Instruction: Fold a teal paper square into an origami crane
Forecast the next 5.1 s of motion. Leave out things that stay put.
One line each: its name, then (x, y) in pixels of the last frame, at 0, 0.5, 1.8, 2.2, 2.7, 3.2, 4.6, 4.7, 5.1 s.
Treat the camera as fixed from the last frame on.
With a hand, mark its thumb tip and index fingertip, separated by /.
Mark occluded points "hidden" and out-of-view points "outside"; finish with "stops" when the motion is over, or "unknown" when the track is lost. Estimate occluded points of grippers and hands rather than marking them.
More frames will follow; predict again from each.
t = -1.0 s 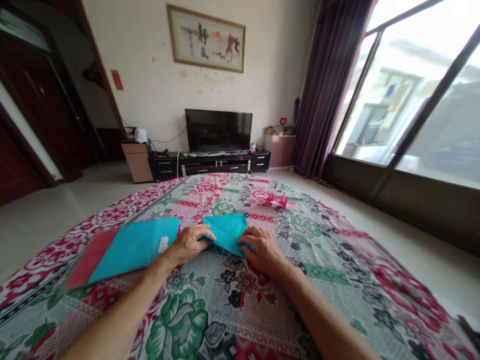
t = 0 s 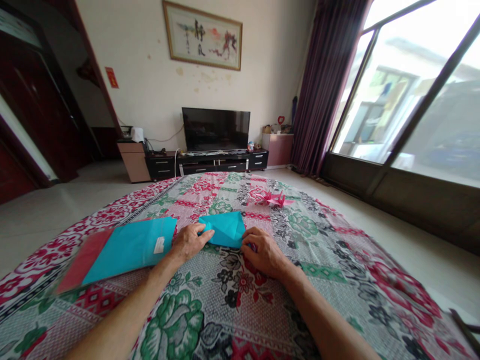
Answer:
left hand: (212, 231)/(201, 240) (212, 233)/(205, 238) (212, 230)/(206, 235) (211, 230)/(207, 235) (212, 230)/(206, 236) (213, 231)/(206, 235) (234, 242)/(220, 242) stops
right hand: (243, 247)/(241, 250) (243, 245)/(246, 251) (247, 247)/(251, 252) (252, 245)/(246, 249) (255, 246)/(249, 251) (252, 249)/(250, 252) (267, 244)/(254, 246) (264, 243)/(253, 245) (263, 247)/(252, 253)

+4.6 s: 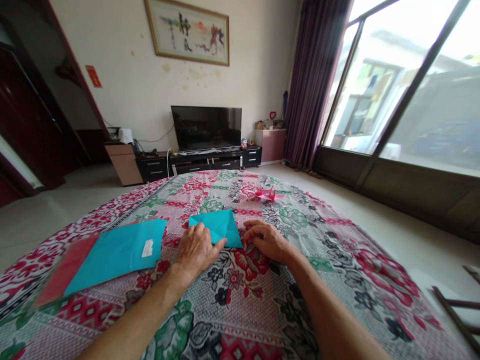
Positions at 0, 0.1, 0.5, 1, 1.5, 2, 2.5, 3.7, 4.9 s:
left hand: (225, 240)/(211, 241) (225, 240)/(211, 241) (225, 240)/(209, 240) (225, 241)/(210, 240) (225, 240)/(209, 240) (225, 239)/(209, 238) (225, 239)/(209, 238) (219, 243)/(218, 225) (221, 245)/(220, 223)
right hand: (257, 239)/(244, 243) (255, 239)/(244, 242) (254, 243)/(242, 249) (253, 244)/(244, 251) (239, 239)/(239, 243) (238, 242)/(239, 243) (239, 243)/(239, 243) (239, 240)/(227, 245) (237, 250)/(223, 257)

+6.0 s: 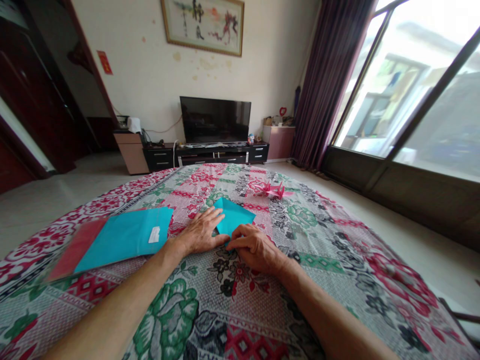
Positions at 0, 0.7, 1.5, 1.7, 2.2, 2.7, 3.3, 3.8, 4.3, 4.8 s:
left hand: (227, 237)/(225, 216) (226, 237)/(225, 214) (224, 232)/(223, 215) (224, 232)/(223, 215) (225, 232)/(224, 215) (224, 233)/(224, 214) (223, 232)/(224, 214) (216, 219)/(221, 210) (212, 210)/(217, 202) (212, 205)/(214, 195)

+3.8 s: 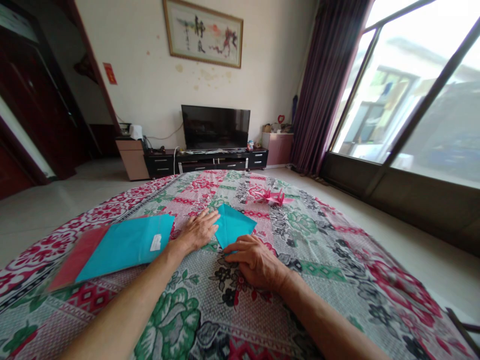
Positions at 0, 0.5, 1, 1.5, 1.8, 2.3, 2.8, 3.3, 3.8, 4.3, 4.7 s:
teal origami paper square: (233, 225) (231, 224) (230, 225) (231, 226) (231, 226) (231, 225) (230, 223) (226, 217) (218, 213) (226, 229) (225, 229)
left hand: (217, 226)/(222, 217) (213, 216)/(218, 208) (213, 212)/(215, 202) (225, 248)/(227, 227) (224, 249)/(226, 227) (207, 222)/(218, 212) (207, 227)/(213, 226) (210, 225)/(214, 225) (217, 233)/(220, 233) (206, 233)/(216, 235) (196, 233)/(214, 233)
right hand: (241, 262)/(224, 267) (242, 262)/(224, 266) (242, 262)/(224, 266) (243, 262)/(224, 263) (242, 261)/(224, 263) (241, 258)/(225, 259) (254, 238)/(245, 230) (240, 237)/(236, 229) (234, 232)/(226, 215) (248, 231)/(238, 239) (242, 228)/(240, 242)

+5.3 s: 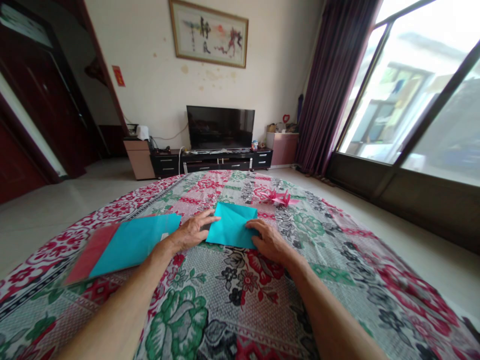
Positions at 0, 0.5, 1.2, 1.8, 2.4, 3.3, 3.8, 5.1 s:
teal origami paper square: (233, 225) (231, 225) (226, 232) (229, 229) (230, 228) (231, 231) (230, 227) (236, 222)
left hand: (207, 232)/(221, 221) (212, 217)/(216, 219) (203, 232)/(218, 231) (210, 234)/(214, 234) (216, 226)/(220, 221) (203, 234)/(219, 223) (206, 229)/(211, 234) (226, 237)/(226, 232)
right hand: (257, 239)/(244, 228) (247, 240)/(239, 239) (242, 247)/(230, 243) (249, 245)/(235, 240) (243, 250)/(237, 231) (254, 246)/(241, 249) (253, 245)/(240, 236) (238, 242)/(233, 245)

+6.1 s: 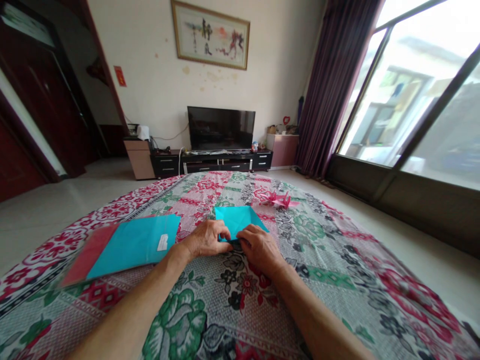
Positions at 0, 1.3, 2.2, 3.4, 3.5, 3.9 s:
left hand: (229, 244)/(229, 242) (211, 245)/(220, 248) (218, 242)/(217, 246) (204, 220)/(213, 209) (202, 220)/(212, 205) (209, 221)/(220, 214)
right hand: (241, 241)/(236, 240) (251, 248)/(243, 244) (253, 236)/(257, 245) (262, 244)/(250, 245) (262, 243)/(251, 245) (256, 237)/(253, 239)

